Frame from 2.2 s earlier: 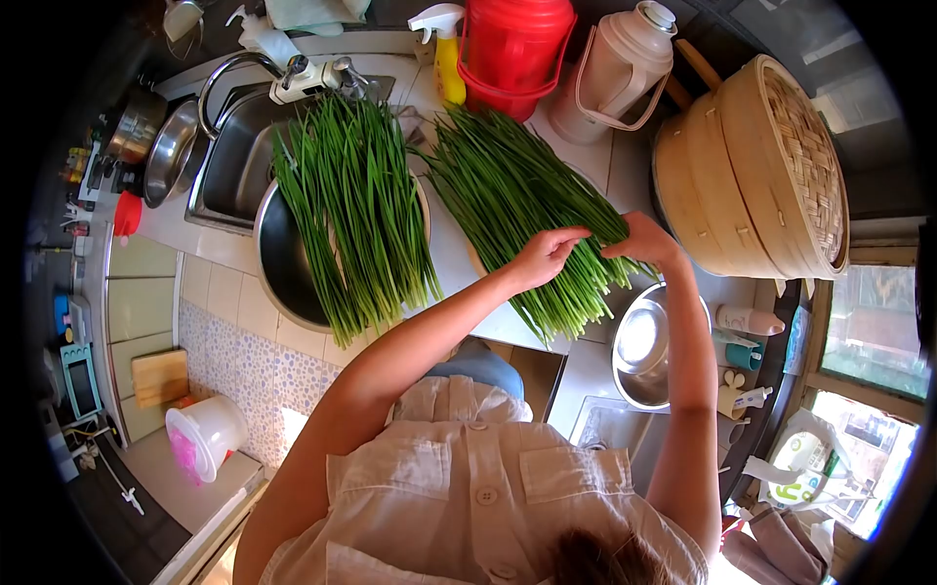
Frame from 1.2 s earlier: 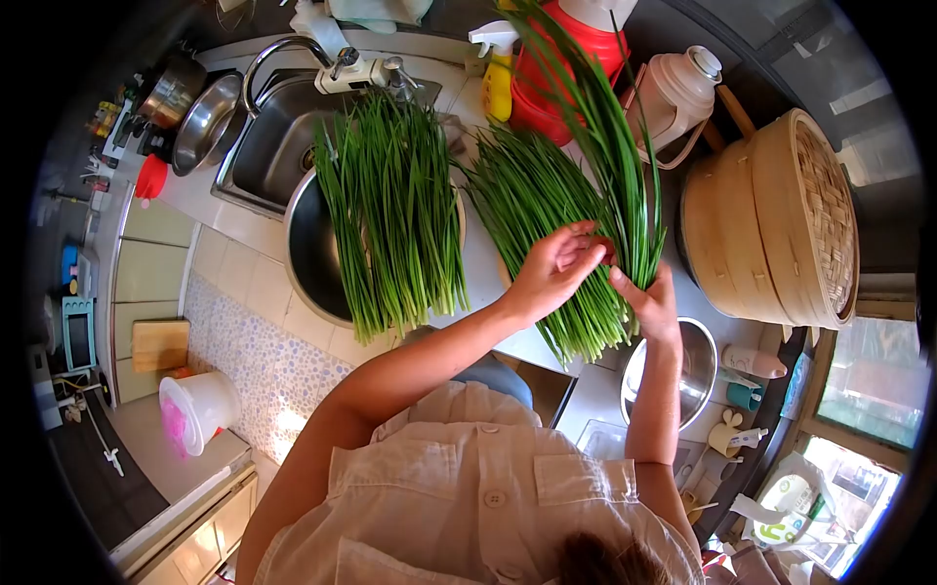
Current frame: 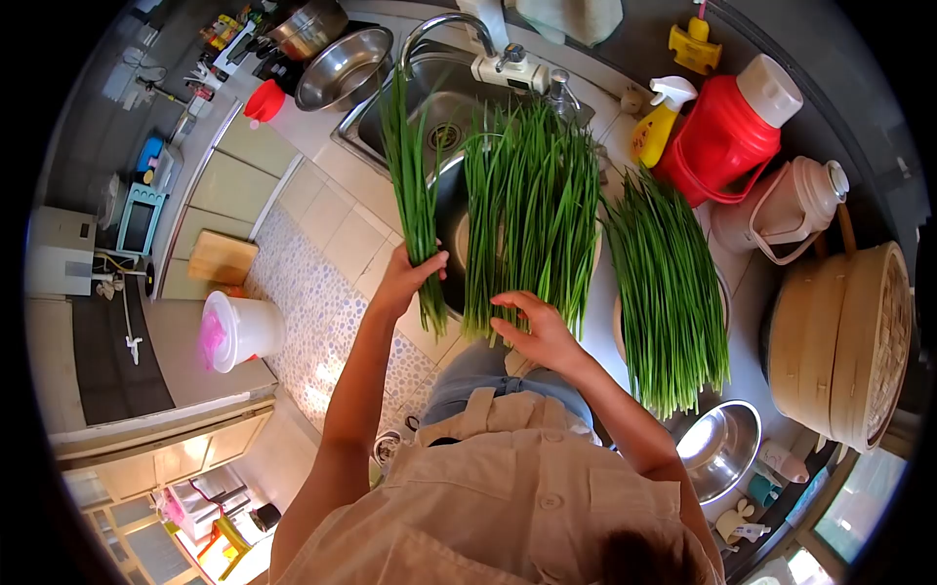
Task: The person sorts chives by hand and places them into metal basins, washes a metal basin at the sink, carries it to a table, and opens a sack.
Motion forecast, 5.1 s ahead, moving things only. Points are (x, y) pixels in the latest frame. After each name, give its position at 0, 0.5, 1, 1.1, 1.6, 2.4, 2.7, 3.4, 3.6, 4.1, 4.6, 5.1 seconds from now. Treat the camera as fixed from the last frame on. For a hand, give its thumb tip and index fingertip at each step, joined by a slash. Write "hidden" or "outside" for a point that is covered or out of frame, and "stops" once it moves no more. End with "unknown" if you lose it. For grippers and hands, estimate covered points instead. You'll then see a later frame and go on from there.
bunch of green chives: (413, 197) (442, 223) (458, 222) (456, 221) (461, 209) stops
shiny steel basin: (714, 452) (714, 452) (714, 452) (714, 452) (714, 452) (714, 452) (714, 452) (714, 452) (714, 452) (714, 452) (710, 458) (696, 394)
left hand: (445, 255)/(441, 244) (463, 267)/(461, 244) (467, 257)/(458, 242) (469, 255)/(457, 240) (461, 243)/(429, 230) (628, 369)/(624, 362) (638, 357)/(637, 339) (635, 361)/(640, 342) (632, 360)/(640, 343) (626, 354)/(631, 341) (617, 349)/(620, 341) (480, 333)/(488, 314)
right hand: (496, 326)/(499, 300) (518, 320)/(515, 308) (521, 316)/(519, 304) (525, 314)/(524, 303) (562, 322)/(561, 311) (702, 334)/(732, 316) (707, 320)/(721, 310) (710, 322)/(731, 300) (689, 320)/(705, 294) (722, 377)/(743, 366) (703, 501)/(701, 502) (716, 491)/(730, 488)

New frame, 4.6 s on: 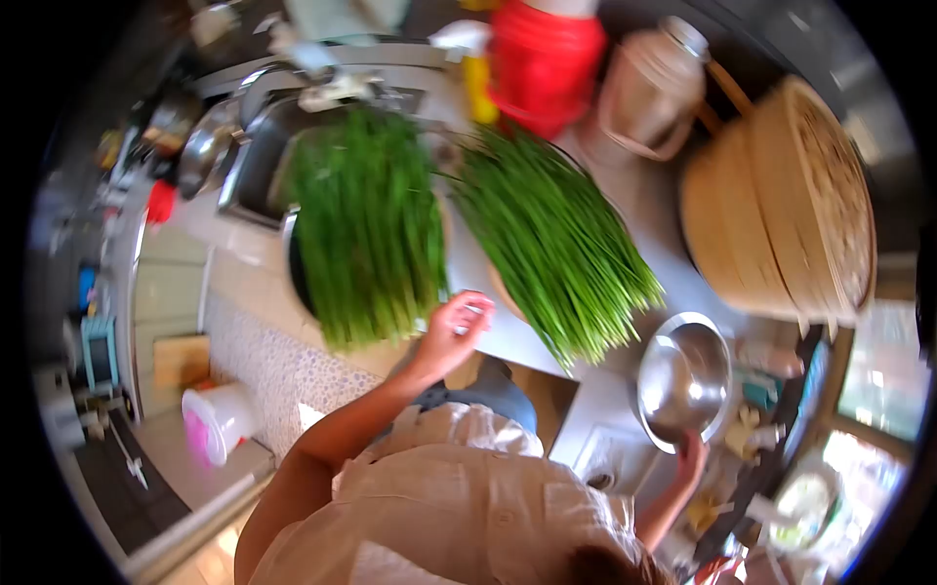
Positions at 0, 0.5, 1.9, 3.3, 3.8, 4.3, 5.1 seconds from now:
shiny steel basin: (684, 382) (565, 343) (268, 192) (242, 172) (254, 180) (254, 199) (252, 200)
left hand: (487, 316)/(488, 307) (314, 351)/(316, 331) (221, 195)/(225, 192) (208, 163)/(204, 170) (215, 159)/(221, 156) (226, 190)/(235, 191) (245, 161)/(248, 159)
right hand: (690, 430)/(690, 431) (636, 445)/(661, 435) (352, 80)/(348, 67) (225, 211)/(234, 200) (232, 227)/(240, 219) (252, 177)/(274, 153) (248, 163)/(254, 152)

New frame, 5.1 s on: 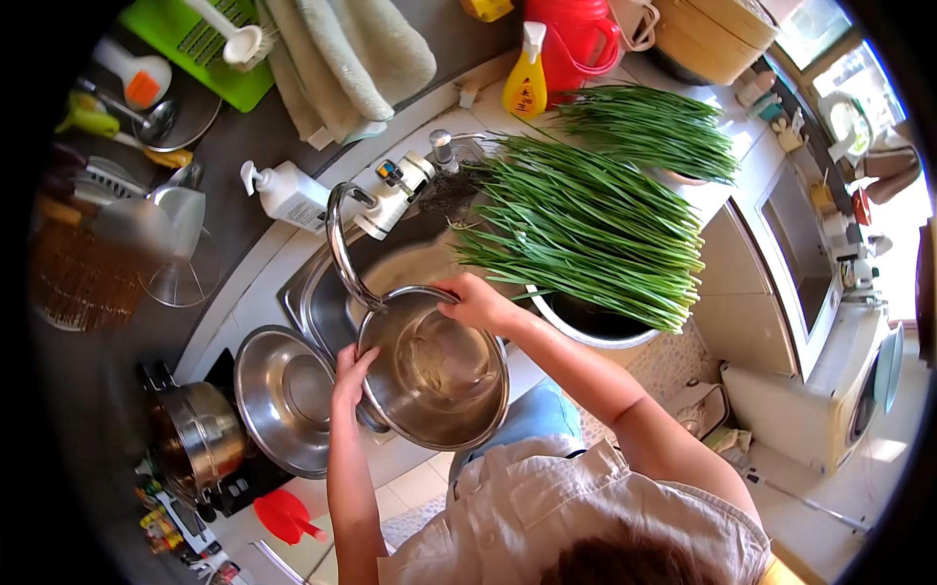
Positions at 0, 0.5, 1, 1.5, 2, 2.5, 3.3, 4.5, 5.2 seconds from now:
shiny steel basin: (433, 369) (414, 323) (372, 310) (370, 316) (364, 351) (348, 363) (318, 404) (237, 474) (356, 546)
chrome faucet handle: (389, 173) (389, 173) (389, 173) (389, 173) (389, 173) (389, 173) (389, 173) (382, 243) hidden
left hand: (377, 349)/(376, 345) (362, 344)/(362, 339) (346, 345)/(362, 373) (338, 328)/(335, 361) (371, 283)/(354, 311) (379, 315)/(368, 330) (285, 472)/(284, 479) (306, 537)/(334, 553) (376, 570)/(374, 567)
right hand: (442, 309)/(428, 296) (430, 299)/(429, 274) (363, 347)/(356, 342) (408, 325)/(404, 284) (382, 365)/(378, 324) (360, 362)/(365, 336) (410, 334)/(402, 320) (362, 285)/(356, 277) (402, 561)/(382, 561)

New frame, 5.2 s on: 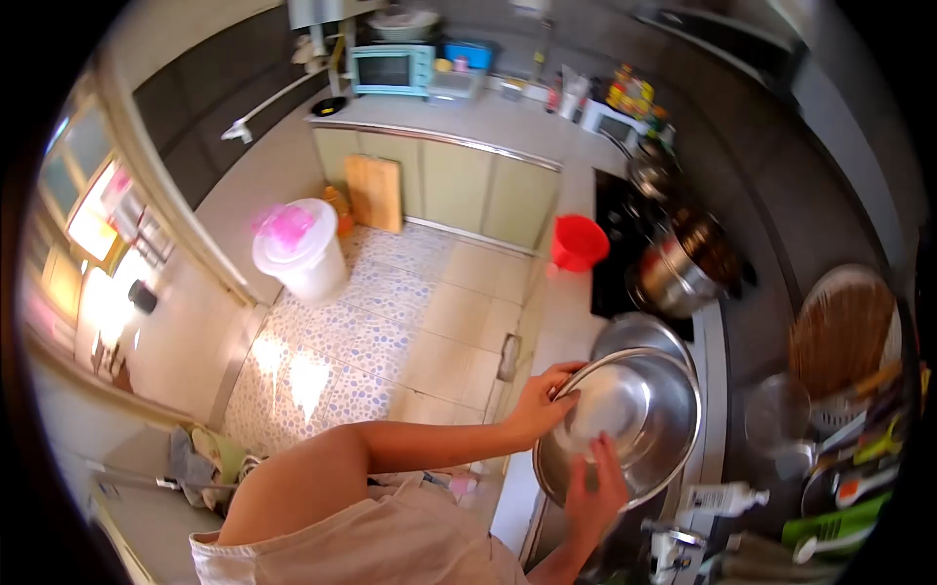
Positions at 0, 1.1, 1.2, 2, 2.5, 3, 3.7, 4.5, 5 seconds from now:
shiny steel basin: (618, 429) (117, 236) (112, 225) (64, 237) (71, 210) (73, 196) (108, 184) (78, 216) hidden
left hand: (576, 395)/(579, 396) (158, 292)/(156, 291) (150, 282)/(148, 282) (89, 280)/(90, 282) (88, 242)/(88, 243) (83, 231)/(83, 233) (81, 251)/(84, 251) (66, 327)/(68, 327) (65, 341)/(67, 342)
right hand: (592, 465)/(609, 456) (181, 260)/(181, 252) (170, 250)/(171, 243) (96, 252)/(94, 251) (101, 205)/(100, 199) (101, 204)/(101, 205) (122, 183)/(123, 185) (75, 268)/(77, 270) (61, 318)/(62, 319)

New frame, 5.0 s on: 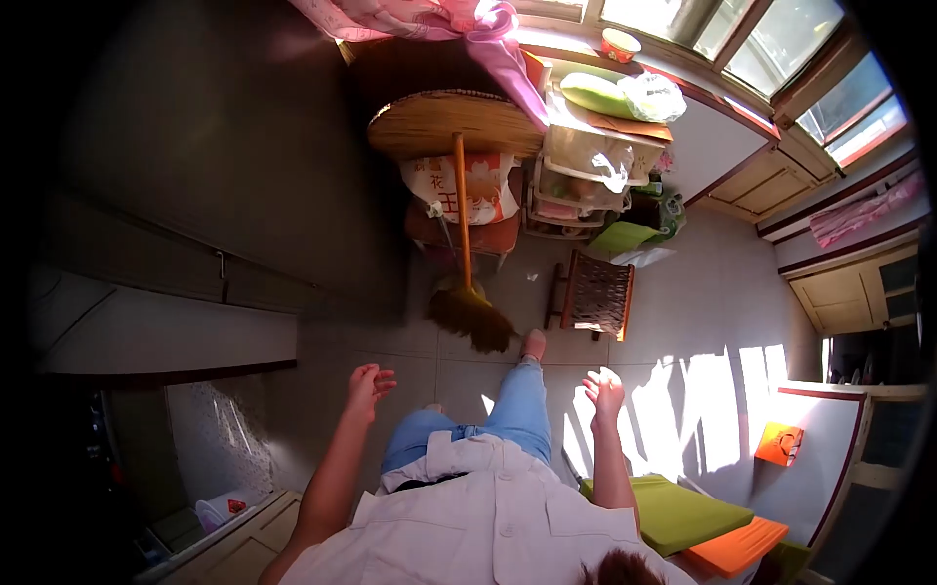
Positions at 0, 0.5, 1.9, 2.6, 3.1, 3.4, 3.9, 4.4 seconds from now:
white sack with red print: (460, 187) (460, 187) (458, 178) (458, 183) (451, 130) (462, 127) (462, 138) (477, 126)
round woven straw tray: (454, 124) (454, 124) (442, 73) (457, 119) (442, 17) stops
left hand: (374, 365)/(376, 367) (409, 333)/(406, 333) (502, 177)/(495, 170) (493, 170)/(485, 167) (448, 102)/(440, 110) (460, 91)/(457, 104) (456, 112)/(455, 114) (444, 108)/(434, 114)
right hand: (602, 371)/(601, 368) (563, 239)/(564, 231) (488, 80)/(482, 68) (490, 150)/(493, 140) (517, 103)/(507, 94) (529, 123)/(514, 114) (471, 103)/(469, 108) (492, 72)/(498, 71)

